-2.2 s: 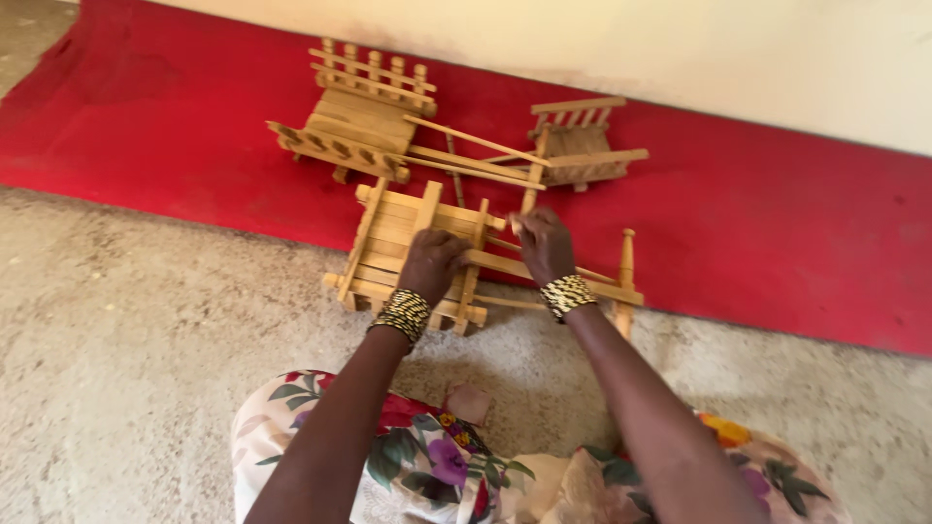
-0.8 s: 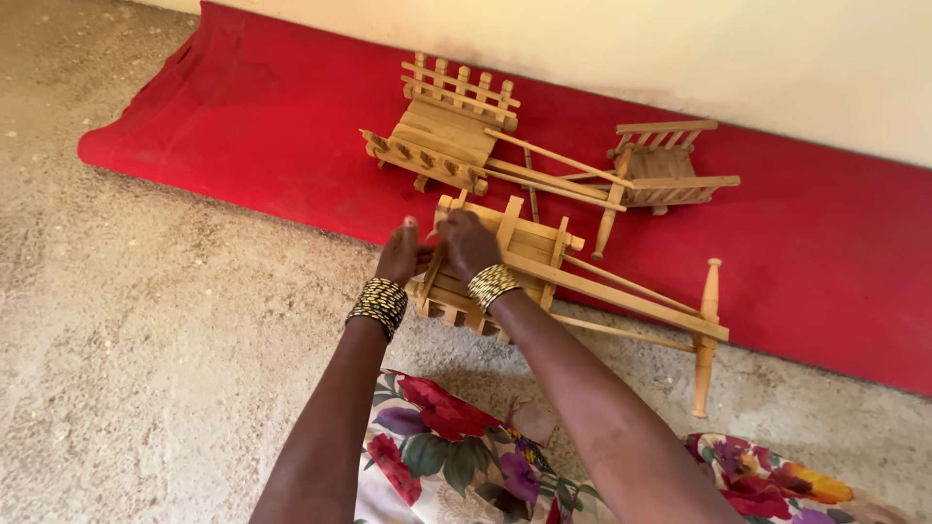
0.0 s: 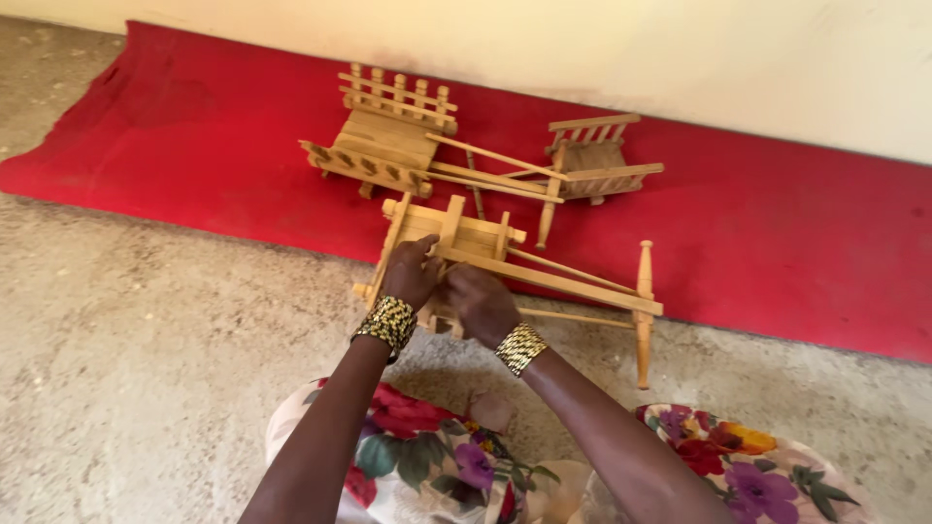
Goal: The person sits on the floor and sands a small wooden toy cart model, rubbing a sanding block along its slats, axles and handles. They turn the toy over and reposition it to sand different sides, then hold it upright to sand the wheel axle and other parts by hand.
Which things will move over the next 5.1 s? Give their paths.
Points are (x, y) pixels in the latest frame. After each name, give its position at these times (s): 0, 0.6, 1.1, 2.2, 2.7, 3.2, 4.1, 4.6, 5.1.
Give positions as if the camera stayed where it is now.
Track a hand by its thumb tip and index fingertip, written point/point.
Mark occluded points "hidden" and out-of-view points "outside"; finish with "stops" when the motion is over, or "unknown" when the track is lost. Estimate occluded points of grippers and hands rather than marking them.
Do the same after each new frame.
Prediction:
small piece of sandpaper: (443, 277) (532, 282) (598, 281) (513, 253) (550, 275) (609, 287) (600, 283) (462, 261) (604, 283)
left hand: (440, 253)/(438, 231) (431, 263)/(452, 247) (435, 259)/(453, 244) (450, 265)/(452, 251) (453, 266)/(454, 254) (453, 260)/(454, 249) (457, 259)/(459, 248) (452, 273)/(466, 245) (470, 275)/(470, 258)
right hand: (447, 293)/(444, 286) (545, 294)/(534, 282) (599, 287)/(601, 275) (529, 254)/(514, 250) (556, 273)/(550, 278) (616, 301)/(610, 289) (609, 297)/(601, 285) (471, 274)/(466, 266) (608, 283)/(600, 278)

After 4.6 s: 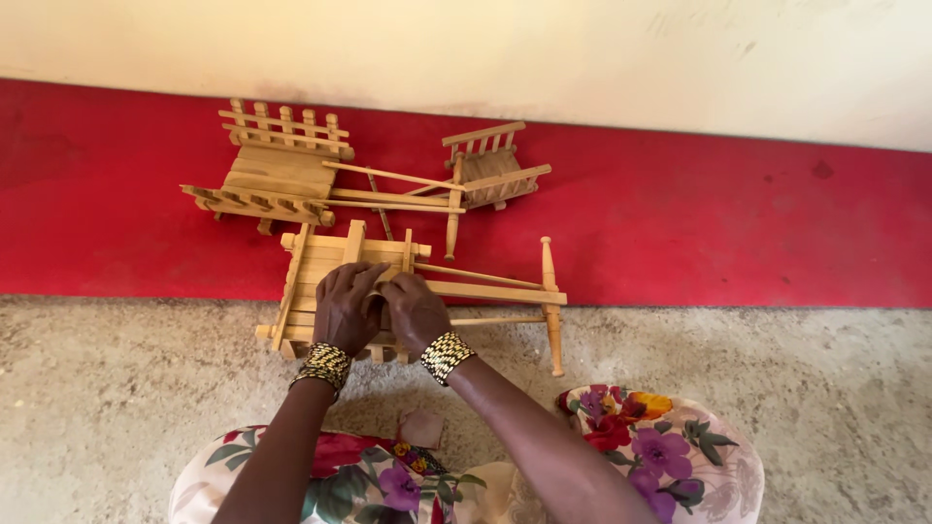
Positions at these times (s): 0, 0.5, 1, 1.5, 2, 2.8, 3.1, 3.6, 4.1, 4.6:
small piece of sandpaper: (382, 284) (524, 283) (413, 272) (506, 282) (410, 288) (411, 292) (460, 316) (481, 314) (493, 316) (422, 319)
left hand: (373, 298)/(382, 268) (391, 297)/(389, 280) (409, 286)/(410, 270) (412, 291)/(416, 274) (411, 292)/(412, 272) (404, 284)/(413, 269) (398, 287)/(412, 270) (405, 292)/(413, 272) (403, 293)/(414, 273) (391, 323)/(395, 298)
right hand: (393, 296)/(386, 288) (528, 282)/(520, 279) (417, 298)/(414, 282) (518, 296)/(513, 285) (427, 286)/(420, 278) (427, 299)/(423, 294) (464, 325)/(459, 314) (481, 315)/(479, 308) (483, 312)/(494, 303) (432, 323)/(421, 313)

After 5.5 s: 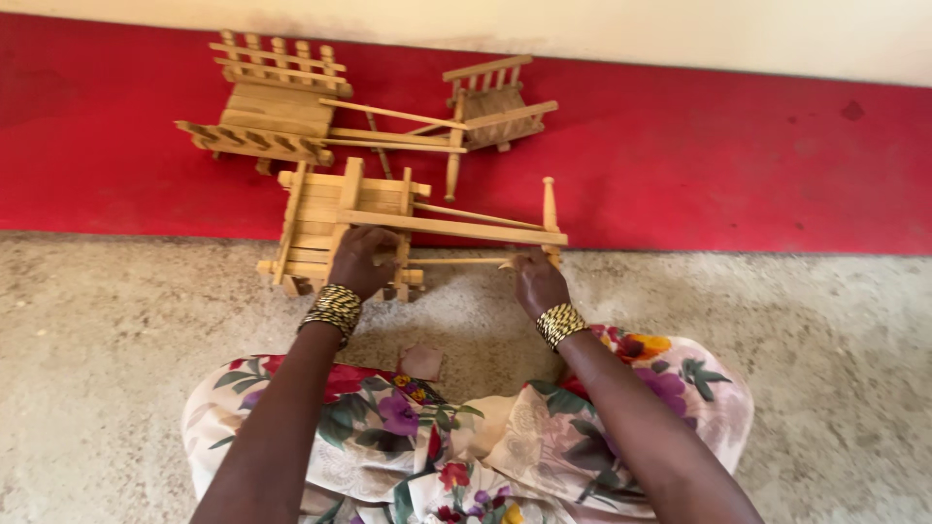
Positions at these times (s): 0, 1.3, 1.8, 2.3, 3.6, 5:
wooden toy cart with flat central beam: (384, 221) (361, 230) stops
small piece of sandpaper: (510, 263) (532, 271) (531, 281) (526, 291) (528, 241) (543, 241)
left hand: (394, 262)/(393, 241) (530, 274)/(522, 274) (529, 279)/(523, 285) (525, 296)/(516, 304) (494, 223)/(496, 228) (484, 239)/(483, 230)
right hand: (523, 260)/(515, 254) (536, 275)/(551, 262) (531, 269)/(541, 269) (538, 286)/(548, 285) (528, 239)/(539, 235) (547, 239)/(543, 236)

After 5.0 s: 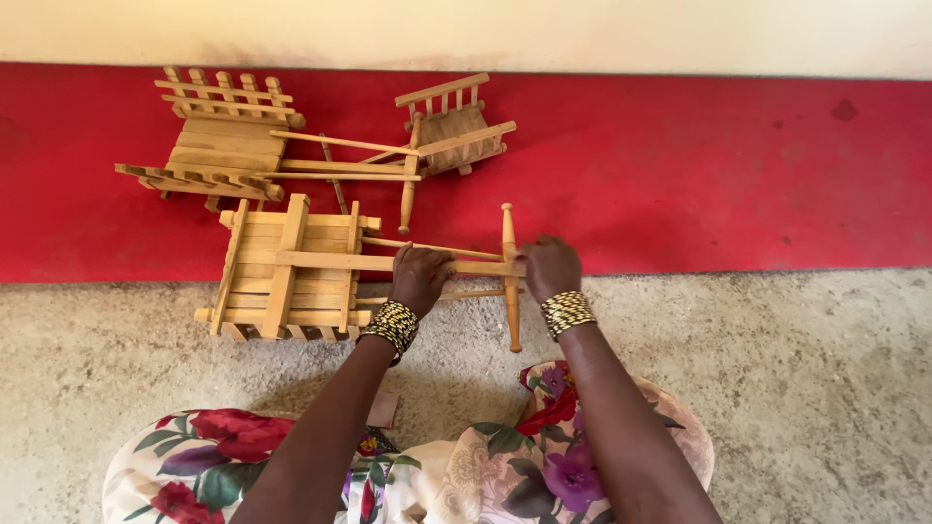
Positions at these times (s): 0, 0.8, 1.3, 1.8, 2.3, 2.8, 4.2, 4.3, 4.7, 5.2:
wooden toy cart with flat central beam: (332, 261) (333, 260) (332, 266) (337, 263) (341, 257) (342, 256) (356, 254) (359, 255) (356, 256) (368, 261)
small piece of sandpaper: (520, 262) (502, 247) (499, 215) (496, 245) (514, 252) (527, 254) (431, 279) (465, 280) (442, 282) (400, 228)
left hand: (455, 264)/(454, 254) (456, 265)/(454, 256) (455, 272)/(454, 262) (459, 270)/(456, 261) (464, 259)/(463, 252) (467, 260)/(465, 251) (330, 265)/(340, 227) (333, 271)/(344, 237) (340, 276)/(348, 248) (346, 270)/(357, 249)
right hand: (524, 260)/(520, 257) (513, 256)/(504, 256) (506, 225)/(498, 221) (505, 245)/(497, 251) (524, 266)/(511, 255) (528, 270)/(527, 255) (437, 292)/(431, 275) (466, 302)/(472, 280) (442, 297)/(441, 270) (413, 239)/(406, 229)

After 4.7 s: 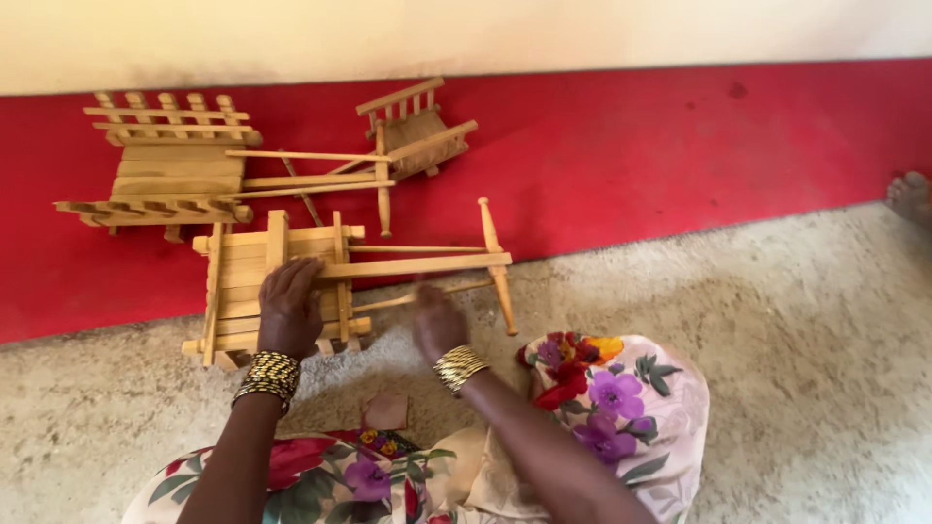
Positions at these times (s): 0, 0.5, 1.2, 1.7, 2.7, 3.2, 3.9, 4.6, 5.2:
wooden toy cart with flat central beam: (326, 272) (338, 276) (336, 276) (332, 276) (333, 267) (344, 265) stops
small piece of sandpaper: (421, 285) (370, 238) (357, 236) (347, 235) (459, 271) (356, 287) (326, 327) (357, 284) (354, 288)
left hand: (317, 294)/(321, 264) (321, 288)/(331, 264) (321, 294)/(328, 265) (312, 298)/(313, 257) (308, 299)/(286, 258) (312, 307)/(291, 287) (309, 302)/(301, 282) stops
right hand: (422, 300)/(418, 273) (385, 247)/(376, 238) (468, 234)/(479, 238) (351, 256)/(349, 252) (457, 289)/(451, 279) (358, 306)/(353, 297) (345, 337)/(338, 335) (369, 291)/(360, 284) (358, 299)/(351, 293)

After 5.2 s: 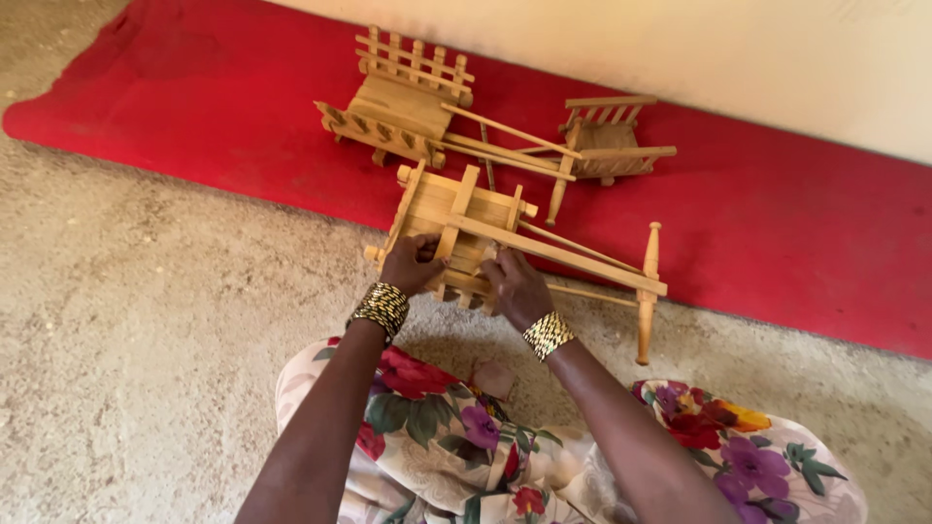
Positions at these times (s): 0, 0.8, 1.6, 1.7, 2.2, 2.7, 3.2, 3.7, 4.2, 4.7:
wooden toy cart with flat central beam: (488, 231) (486, 230) (483, 232) (483, 233) (482, 246) (471, 248) stops
small piece of sandpaper: (489, 256) (490, 251) (490, 241) (474, 229) (501, 223) (496, 221) (496, 217) (499, 191) (471, 220) hidden
left hand: (452, 259)/(445, 235) (449, 259)/(444, 234) (443, 253)/(435, 217) (462, 246)/(464, 231) (480, 228)/(486, 229) (487, 226)/(485, 231) (482, 225)/(483, 226) (483, 204)/(487, 200) (455, 228)/(459, 226) (465, 229)/(469, 229)
right hand: (489, 267)/(485, 259) (504, 255)/(488, 247) (504, 247)/(497, 241) (487, 240)/(487, 236) (548, 263)/(527, 244) (516, 268)/(503, 244) (504, 274)/(491, 235) (503, 277)/(489, 240) (472, 260)/(478, 225) (468, 257)/(484, 213)

